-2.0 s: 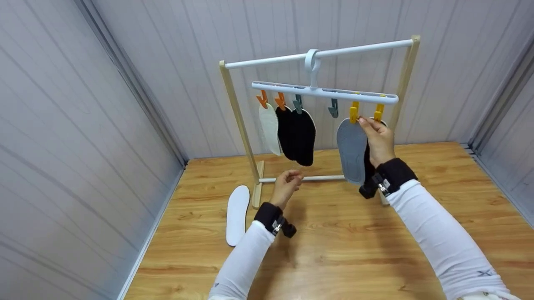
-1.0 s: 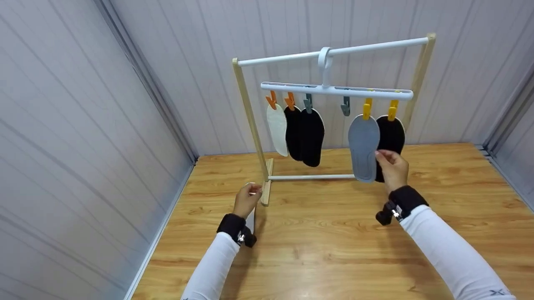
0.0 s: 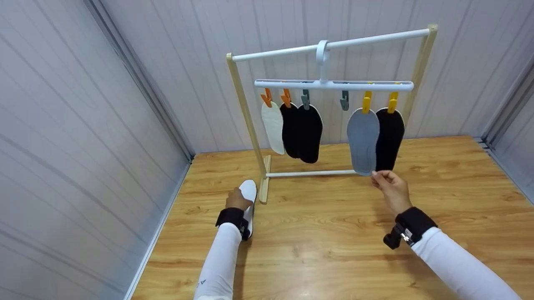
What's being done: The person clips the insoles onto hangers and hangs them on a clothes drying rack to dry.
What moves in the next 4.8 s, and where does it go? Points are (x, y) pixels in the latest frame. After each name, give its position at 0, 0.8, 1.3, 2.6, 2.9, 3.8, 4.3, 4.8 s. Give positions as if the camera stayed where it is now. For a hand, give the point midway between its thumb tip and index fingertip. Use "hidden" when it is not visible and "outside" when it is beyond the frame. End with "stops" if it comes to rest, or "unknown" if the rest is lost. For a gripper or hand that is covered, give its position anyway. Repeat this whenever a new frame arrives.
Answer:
white insole: (249, 208) (244, 207) (242, 205) (241, 203) (242, 204) (239, 194) (237, 188) hidden
right hand: (371, 172) (359, 178) (344, 174) (347, 107) (346, 101) (340, 92) (338, 93) unknown

